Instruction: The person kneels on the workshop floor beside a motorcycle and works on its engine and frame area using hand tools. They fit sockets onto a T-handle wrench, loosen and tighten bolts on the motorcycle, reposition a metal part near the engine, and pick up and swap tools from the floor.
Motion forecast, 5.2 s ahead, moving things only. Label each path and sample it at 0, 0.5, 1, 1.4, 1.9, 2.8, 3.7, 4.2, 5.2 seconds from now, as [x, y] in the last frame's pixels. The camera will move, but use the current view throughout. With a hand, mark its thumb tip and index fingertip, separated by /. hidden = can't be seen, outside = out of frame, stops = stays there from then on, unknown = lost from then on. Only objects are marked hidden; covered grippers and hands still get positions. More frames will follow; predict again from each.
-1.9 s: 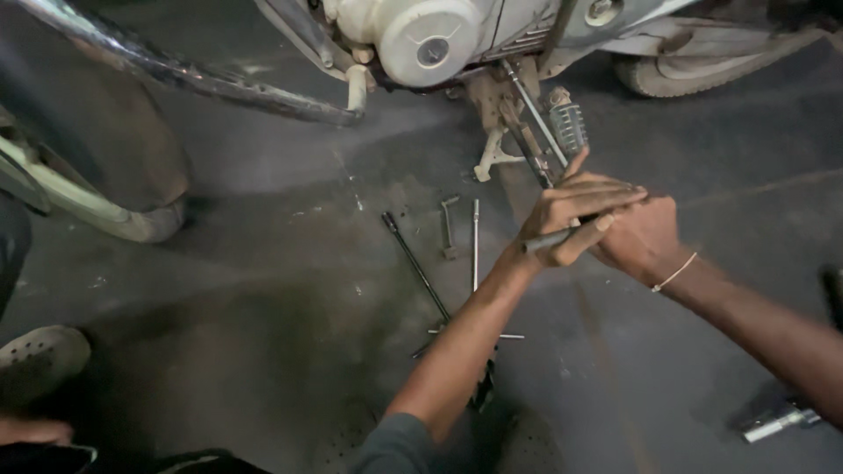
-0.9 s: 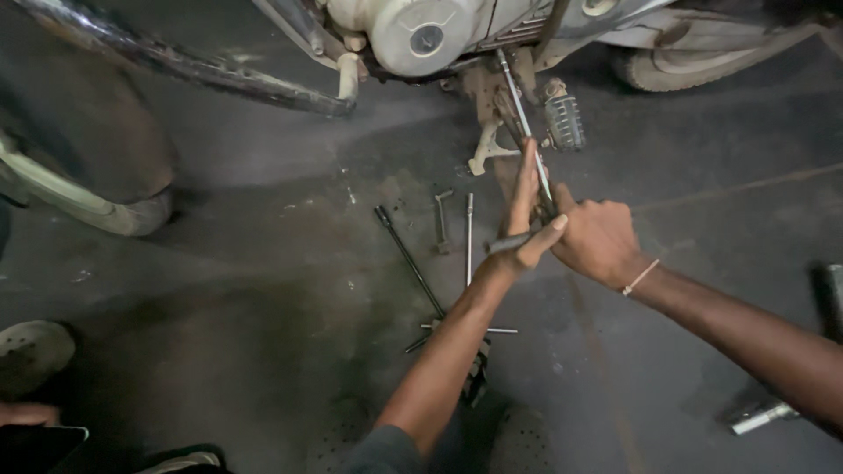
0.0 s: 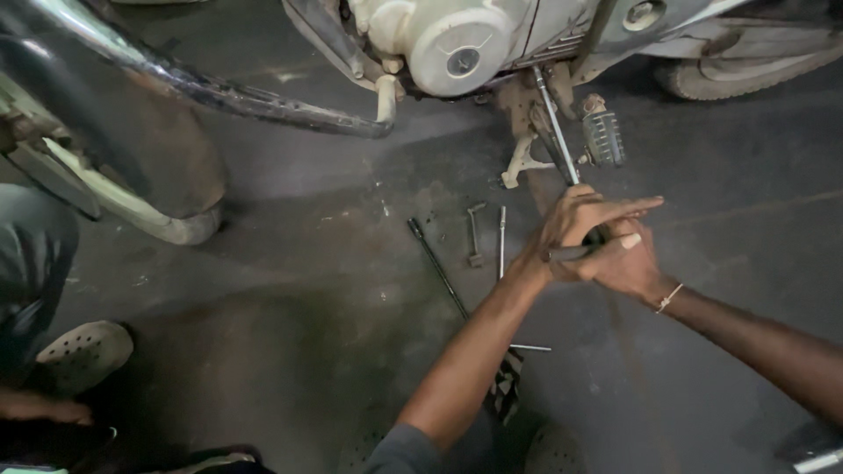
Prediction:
chrome T-handle wrench with black grip: [568, 158] [570, 163] [570, 155] [600, 118] [619, 71] [632, 101] [620, 75] [619, 78] [640, 128]
left hand: [627, 250]/[655, 201] [637, 250]/[661, 207] [652, 236]/[645, 167] [687, 258]/[656, 153] [696, 206]/[667, 94] [732, 196]/[785, 99] [671, 268]/[650, 97] [666, 271]/[659, 88] [503, 149]/[520, 87]
right hand: [583, 252]/[592, 235] [576, 248]/[585, 238] [583, 245]/[585, 215] [609, 262]/[613, 218] [640, 217]/[657, 171] [631, 208]/[652, 182] [633, 206]/[635, 183] [657, 218]/[641, 204] [652, 222]/[645, 197]

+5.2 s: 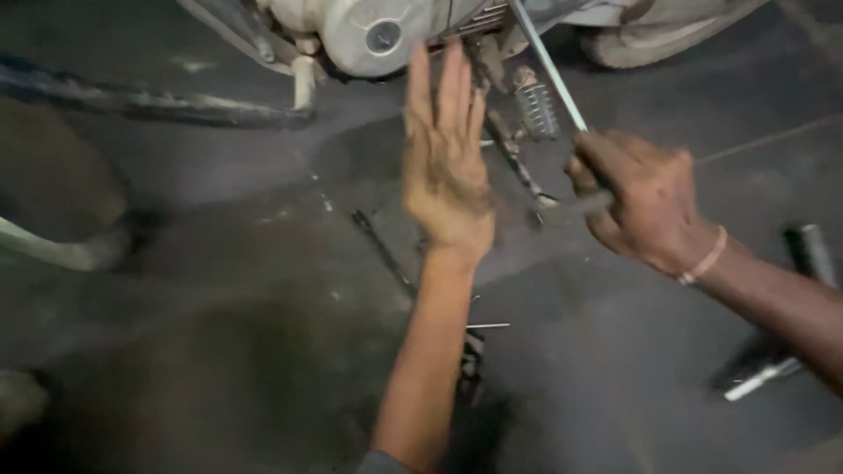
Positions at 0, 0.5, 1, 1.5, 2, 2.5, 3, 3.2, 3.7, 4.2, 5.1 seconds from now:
chrome T-handle wrench with black grip: [565, 97] [518, 147] [504, 132] [507, 124] [519, 114] [514, 127] [509, 223] [526, 252] [520, 255] stops
left hand: [430, 128]/[444, 60] [468, 101]/[500, 106] [475, 109]/[524, 147] [474, 160]/[515, 144] [510, 172]/[523, 150] [505, 168]/[526, 161] [513, 315]/[507, 288] [456, 376]/[472, 356] [460, 298]/[453, 284] [433, 214]/[435, 195] [413, 250]/[403, 256]
right hand: [584, 190]/[576, 166] [543, 244]/[526, 210] [541, 243]/[522, 195] [539, 246]/[516, 209] [540, 243]/[519, 215] [541, 243]/[525, 220] [557, 294]/[540, 276] [567, 308]/[560, 298] [538, 300]/[540, 296] [540, 279]/[531, 277] [469, 312]/[467, 302]

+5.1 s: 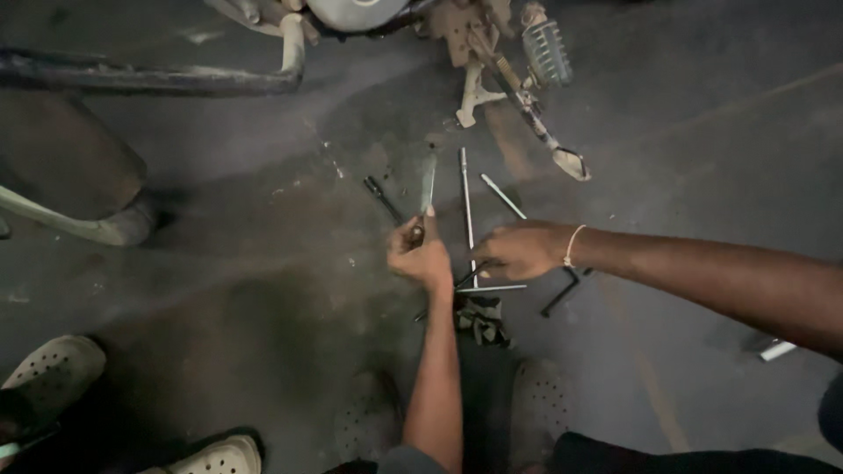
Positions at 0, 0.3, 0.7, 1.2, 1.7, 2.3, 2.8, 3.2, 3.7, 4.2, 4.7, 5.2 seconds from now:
metal gear shift lever: [429, 188] [437, 220] [418, 212] [373, 200] [390, 187] [422, 162] [445, 153] [480, 42] [472, 38] [480, 25] stops
left hand: [427, 214]/[417, 220] [415, 234]/[409, 234] [415, 225]/[416, 227] [431, 227]/[419, 196] [391, 178]/[380, 163] [363, 161]/[364, 149] [397, 163]/[405, 162] [457, 65]/[469, 59] [455, 69]/[455, 69] [468, 48]/[462, 54] [462, 52]/[459, 51] [461, 63]/[453, 54]
right hand: [483, 275]/[482, 265] [513, 276]/[507, 265] [516, 254]/[512, 244] [529, 254]/[521, 241] [514, 159]/[497, 152] [488, 223]/[482, 222] [500, 149]/[489, 105] [507, 14]/outside [502, 17]/outside [511, 0]/outside [503, 0]/outside [509, 7]/outside

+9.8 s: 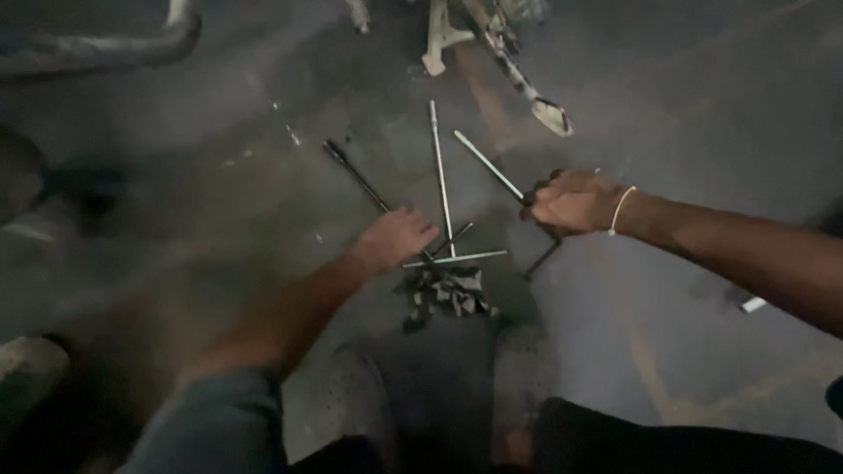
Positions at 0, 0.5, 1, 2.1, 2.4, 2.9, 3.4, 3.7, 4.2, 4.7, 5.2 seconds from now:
black T-handle socket wrench: [381, 203] [466, 166] [494, 72] [476, 79] [467, 70] [475, 69] [485, 82] [484, 108] [471, 68] [469, 60] [472, 56]
left hand: [411, 244]/[429, 231] [485, 140]/[458, 99] outside outside outside outside outside outside outside/[365, 7] outside outside
right hand: [550, 217]/[535, 212] [470, 233]/[468, 186] [498, 125]/[490, 136] [467, 78]/[466, 112] [455, 77]/[456, 110] [471, 76]/[467, 110] [475, 79]/[465, 114] [475, 97]/[465, 128] [469, 86]/[467, 121] stops

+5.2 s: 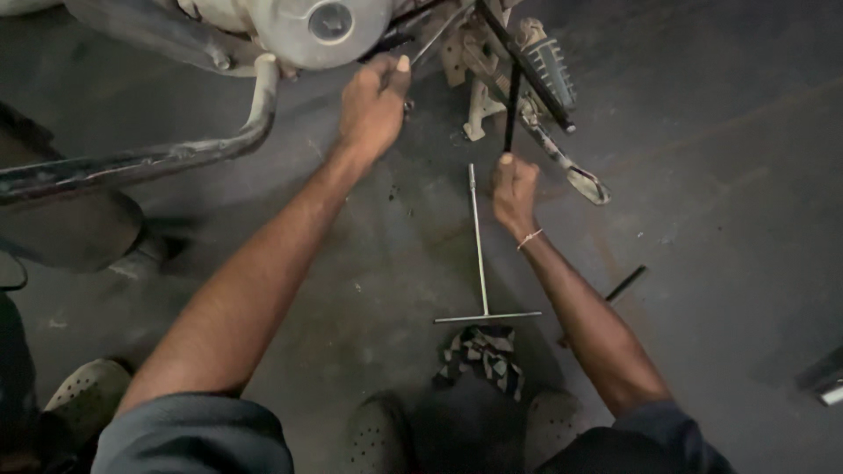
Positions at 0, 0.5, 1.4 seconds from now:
black T-handle socket wrench: [510, 129] [522, 143] [508, 135]

